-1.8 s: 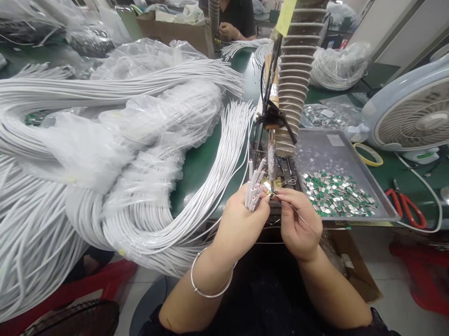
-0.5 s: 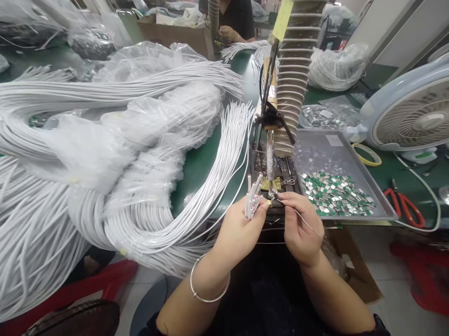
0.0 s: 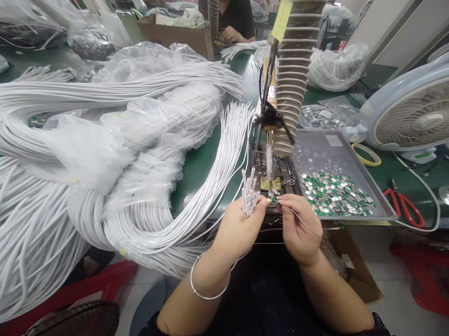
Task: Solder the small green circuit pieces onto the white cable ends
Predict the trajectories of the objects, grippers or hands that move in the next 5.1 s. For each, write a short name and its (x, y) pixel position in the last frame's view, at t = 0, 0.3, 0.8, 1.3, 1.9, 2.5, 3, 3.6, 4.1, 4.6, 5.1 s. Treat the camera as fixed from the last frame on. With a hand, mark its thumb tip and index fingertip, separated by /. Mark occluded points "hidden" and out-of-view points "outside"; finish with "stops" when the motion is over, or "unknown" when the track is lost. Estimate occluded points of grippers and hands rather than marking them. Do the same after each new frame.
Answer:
bunch of white cables: (249, 198) (249, 194) (247, 190) (247, 195) (236, 205) (242, 214) (242, 220) (225, 217) (229, 207) (227, 208) (226, 210)
thin solder wire: (300, 219) (300, 217) (299, 214) (299, 217) (319, 238) (297, 274) (305, 269) (317, 257) (306, 241) (320, 236) (320, 251)
thin black stick tool: hidden hidden hidden hidden (283, 204) (283, 204) (283, 204) (282, 202) (276, 200) (282, 199) (286, 212)
left hand: (266, 200)/(268, 210) (266, 197)/(268, 207) (264, 195)/(266, 204) (265, 197)/(267, 206) (253, 202)/(258, 211) (266, 215)/(267, 223) (270, 226)/(268, 227) (251, 214)/(248, 216) (252, 204)/(249, 209) (249, 206)/(248, 212) (249, 206)/(247, 212)
right hand: (284, 209)/(278, 205) (283, 205)/(276, 200) (282, 202)/(274, 198) (282, 205)/(274, 201) (299, 224)/(290, 220) (268, 241)/(260, 241) (282, 247)/(277, 252) (291, 217)/(288, 214) (287, 208)/(281, 206) (294, 210)/(291, 206) (296, 227)/(295, 219)

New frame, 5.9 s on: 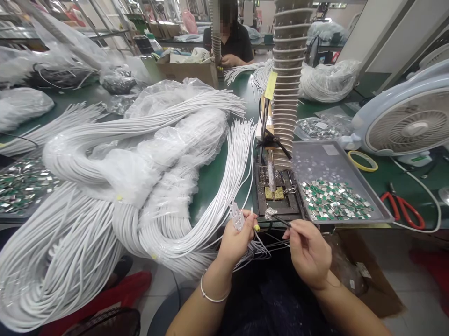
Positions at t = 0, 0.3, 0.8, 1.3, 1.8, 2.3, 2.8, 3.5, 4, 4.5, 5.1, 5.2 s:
bunch of white cables: (237, 217) (237, 217) (237, 218) (238, 218) (237, 218) (244, 219) (253, 215) (254, 214) stops
thin solder wire: (309, 250) (311, 238) (313, 239) (315, 235) (308, 235) (332, 238) (338, 211) (339, 204) (341, 202) (314, 223) (307, 227) (301, 224)
thin black stick tool: (282, 220) (282, 216) (283, 216) (282, 214) (281, 206) (284, 209) (284, 209) (284, 209) (284, 209) hidden hidden hidden
small green circuit piece: hidden hidden hidden hidden hidden hidden hidden hidden (320, 187) (285, 209) (280, 208) (280, 208)
left hand: (256, 214)/(255, 218) (256, 214)/(254, 219) (257, 214)/(255, 219) (257, 214)/(255, 219) (255, 214)/(255, 221) (265, 220)/(264, 226) (273, 215)/(274, 222) (273, 214)/(271, 217) (273, 212)/(273, 219) stops
right hand: (293, 233)/(290, 227) (293, 225)/(290, 222) (293, 225)/(290, 221) (294, 221)/(290, 219) (291, 213)/(286, 200) (314, 220)/(303, 215) (313, 194)/(312, 193) (322, 192)/(317, 195) (322, 190)/(318, 189) (292, 213)/(289, 212) (287, 214)/(282, 211) (292, 218)/(284, 208)

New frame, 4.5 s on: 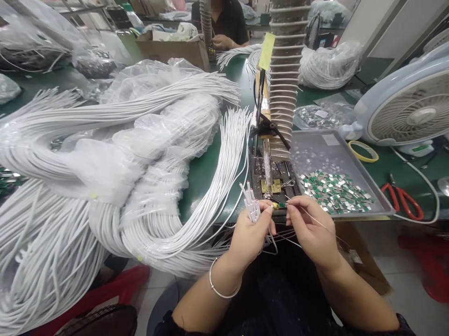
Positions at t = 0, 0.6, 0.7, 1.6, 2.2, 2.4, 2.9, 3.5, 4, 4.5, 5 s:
bunch of white cables: (252, 206) (250, 207) (250, 207) (248, 200) (248, 197) (249, 197) (248, 199) (250, 204) (250, 201) (252, 198) (249, 193)
thin solder wire: (314, 218) (306, 223) (300, 220) (297, 224) (297, 222) (297, 223) (296, 223) (300, 223) (299, 224) (303, 221) (299, 219)
small green circuit piece: (282, 204) (277, 203) (277, 203) (273, 199) (273, 197) (274, 197) (273, 196) (275, 204) (273, 202) (272, 197) (270, 193)
left hand: (272, 207)/(272, 215) (271, 208)/(269, 219) (271, 208)/(269, 217) (269, 203)/(266, 211) (268, 202)/(265, 211) (269, 201)/(266, 212) (269, 202)/(265, 212) (271, 207)/(271, 212) (272, 207)/(271, 214) (270, 203)/(268, 209) (268, 199)/(267, 205)
right hand: (290, 208)/(287, 207) (285, 209)/(279, 206) (290, 213)/(282, 203) (284, 213)/(275, 208) (282, 212)/(275, 204) (283, 211)/(275, 204) (283, 212)/(275, 205) (284, 210)/(276, 204) (286, 213)/(277, 202) (287, 213)/(279, 208) (282, 208)/(273, 204)

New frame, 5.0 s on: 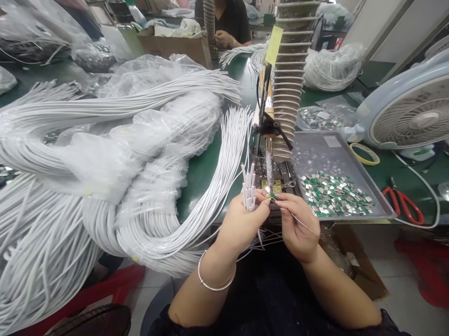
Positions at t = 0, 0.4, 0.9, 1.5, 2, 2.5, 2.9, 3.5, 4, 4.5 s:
bunch of white cables: (249, 193) (248, 193) (248, 195) (257, 221) (257, 225) (248, 215) (247, 211) stops
thin solder wire: (300, 221) (301, 221) (299, 223) (302, 235) (356, 221) (343, 197) (346, 195) (355, 207) (309, 218) (303, 217)
small green circuit piece: hidden hidden hidden hidden hidden hidden hidden (325, 187) (277, 207) (274, 205)
left hand: (269, 200)/(268, 206) (268, 200)/(266, 204) (267, 203)/(266, 208) (275, 219)/(273, 236) (278, 228)/(264, 243) (268, 228)/(263, 225) (263, 217)/(261, 221) (267, 210)/(264, 213) (271, 207)/(267, 215) (270, 209)/(270, 219)
right hand: (282, 210)/(274, 205) (283, 209)/(274, 205) (282, 211)/(273, 205) (282, 222)/(271, 216) (332, 206)/(322, 199) (318, 189)/(315, 186) (327, 186)/(320, 184) (326, 192)/(323, 190) (285, 210)/(281, 209) (281, 208)/(277, 209)

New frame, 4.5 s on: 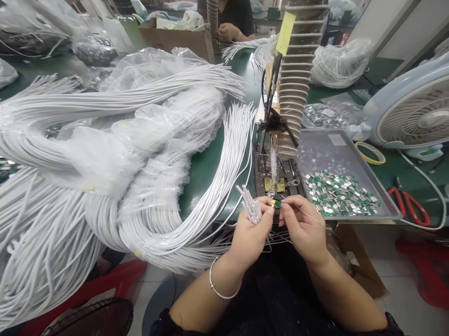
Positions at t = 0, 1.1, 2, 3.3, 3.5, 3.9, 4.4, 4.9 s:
bunch of white cables: (252, 208) (250, 200) (251, 197) (253, 205) (253, 205) (252, 199) (252, 194) (252, 194)
thin solder wire: (307, 216) (303, 224) (303, 223) (303, 223) (305, 225) (307, 220) stops
small green circuit piece: (277, 203) (276, 197) (279, 195) (278, 205) (277, 203) (274, 197) (273, 191) (274, 190)
left hand: (274, 208)/(273, 217) (275, 202)/(270, 211) (275, 200)/(270, 210) (273, 207)/(274, 214) (277, 210)/(273, 218) (273, 205)/(271, 211) (272, 199)/(271, 206) (272, 199)/(270, 206)
right hand: (284, 206)/(281, 207) (290, 215)/(281, 206) (288, 211)/(280, 202) (286, 208)/(279, 205) (288, 213)/(278, 201) (291, 212)/(283, 206) (288, 207)/(279, 202) (288, 206)/(279, 201)

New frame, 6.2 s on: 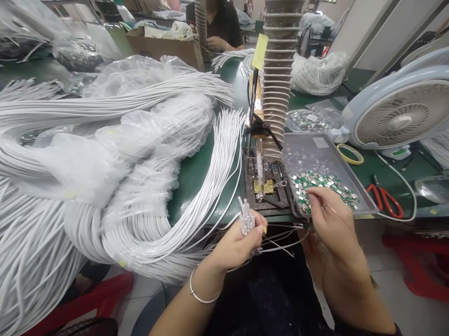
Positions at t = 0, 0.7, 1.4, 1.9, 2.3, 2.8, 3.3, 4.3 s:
bunch of white cables: (247, 219) (245, 218) (238, 207) (240, 207) (241, 207) (241, 204) (240, 200) (239, 198)
thin solder wire: (332, 209) (326, 201) (303, 215) (294, 213) (292, 213) (301, 231) (291, 223) (288, 223)
small green circuit piece: hidden hidden (272, 207) (266, 205) (266, 204) (266, 202) (265, 198) (266, 195)
left hand: (265, 226)/(260, 231) (257, 224)/(261, 229) (261, 206)/(258, 214) (264, 207)/(258, 218) (262, 210)/(259, 219) (261, 206)/(257, 217) (263, 204)/(256, 214) (263, 201)/(256, 210)
right hand: (312, 198)/(304, 193) (306, 191)/(299, 187) (279, 208)/(276, 206) (272, 206)/(271, 208) (272, 207)/(270, 209) (288, 216)/(284, 199) (278, 213)/(268, 207) (275, 211)/(266, 203)

